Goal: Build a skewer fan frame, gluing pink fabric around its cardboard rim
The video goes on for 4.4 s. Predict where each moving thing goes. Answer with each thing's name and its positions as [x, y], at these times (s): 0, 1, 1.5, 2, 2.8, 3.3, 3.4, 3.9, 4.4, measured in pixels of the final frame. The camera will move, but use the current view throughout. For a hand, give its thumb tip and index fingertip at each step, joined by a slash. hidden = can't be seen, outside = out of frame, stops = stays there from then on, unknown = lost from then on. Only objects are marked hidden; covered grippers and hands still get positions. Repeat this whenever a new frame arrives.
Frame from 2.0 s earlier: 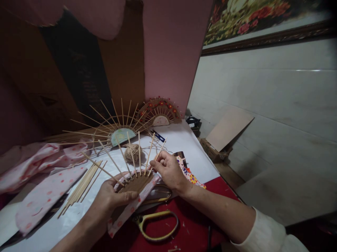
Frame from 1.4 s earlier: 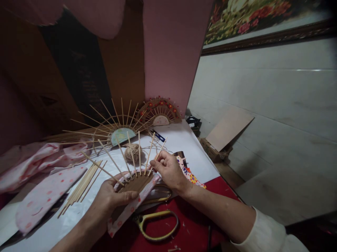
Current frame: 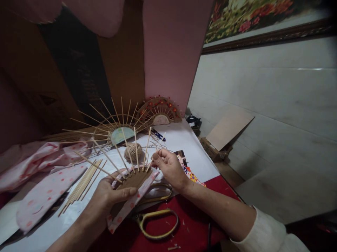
cardboard skewer fan frame with pink fabric rim: [132, 186] [128, 183] [130, 184] [129, 183] [123, 177] [123, 181] [124, 180] [124, 176] [122, 167]
left hand: [141, 188]/[138, 172] [138, 185]/[136, 170] [139, 186]/[137, 171] [139, 186]/[137, 170] [132, 178]/[132, 168] [132, 181]/[136, 169] [132, 183]/[136, 172] [127, 176]/[124, 167] [124, 169]/[123, 158]
right hand: [152, 153]/[154, 161] [142, 174]/[142, 169] [145, 171]/[146, 171] [145, 170]/[147, 171] [147, 163]/[147, 169] [148, 167]/[149, 169] [149, 166]/[149, 168] [148, 164]/[149, 164] [152, 159]/[151, 161]

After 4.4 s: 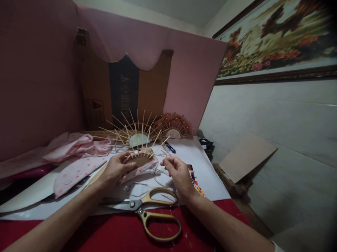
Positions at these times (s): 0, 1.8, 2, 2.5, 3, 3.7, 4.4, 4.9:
cardboard skewer fan frame with pink fabric rim: [138, 161] [139, 171] [139, 171] [139, 171] [139, 171] [137, 172] [138, 157] [139, 158]
floral patterned glue gun: [195, 183] [195, 183] [195, 183] [193, 186] [192, 178] [171, 156] [180, 167] [180, 167]
left hand: [139, 164]/[139, 155] [129, 153]/[124, 161] [140, 159]/[137, 164] [140, 161]/[136, 161] [128, 154]/[125, 154] [135, 174]/[130, 173] [134, 156]/[134, 153] [136, 157]/[136, 155]
right hand: [165, 159]/[163, 163] [163, 161]/[161, 167] [161, 164]/[159, 172] [181, 166]/[187, 170] [195, 184]/[192, 176] [166, 161]/[165, 182] [171, 175]/[166, 164] [171, 175]/[170, 180]

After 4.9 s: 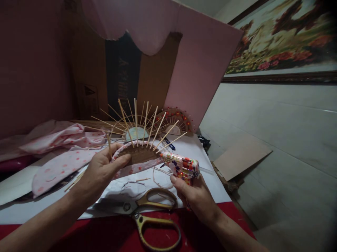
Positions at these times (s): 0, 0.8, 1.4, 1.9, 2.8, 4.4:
right hand: [173, 176]/[170, 182] [173, 176]/[171, 185] [173, 177]/[169, 181] [173, 177]/[172, 184] [173, 176]/[172, 183] [173, 177]/[174, 190]

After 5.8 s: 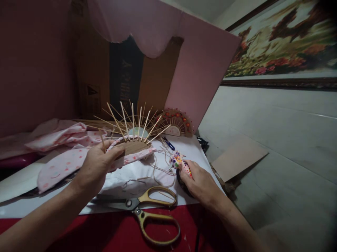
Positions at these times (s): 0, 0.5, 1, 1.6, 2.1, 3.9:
cardboard skewer fan frame with pink fabric rim: [133, 148] [140, 157] [141, 156] [140, 153] [146, 161] [148, 165]
floral patterned glue gun: [182, 166] [184, 173] [188, 183] [188, 183] [188, 183] hidden
short wooden skewer: hidden hidden [182, 131] [180, 151] [180, 157] [181, 158]
left hand: [129, 146]/[125, 151] [137, 157]/[136, 154] [136, 157]/[136, 154] [134, 150]/[132, 150] [142, 158]/[139, 158] [144, 161]/[141, 160]
right hand: [182, 168]/[181, 169] [162, 172]/[158, 173] [184, 124]/[181, 130] [176, 146]/[179, 150] [178, 154]/[180, 157] [174, 159]/[176, 161]

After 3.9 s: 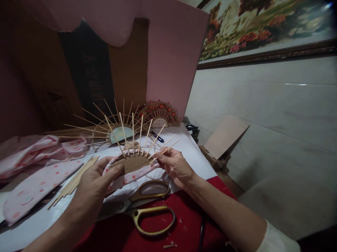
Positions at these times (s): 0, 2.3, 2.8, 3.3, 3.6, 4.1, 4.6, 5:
right hand: [157, 154]/[160, 155] [156, 153]/[160, 155] [157, 153]/[161, 154] [156, 153]/[160, 153] [156, 153]/[159, 154] [157, 153]/[160, 153] [157, 152]/[160, 153] [168, 142]/[159, 153]

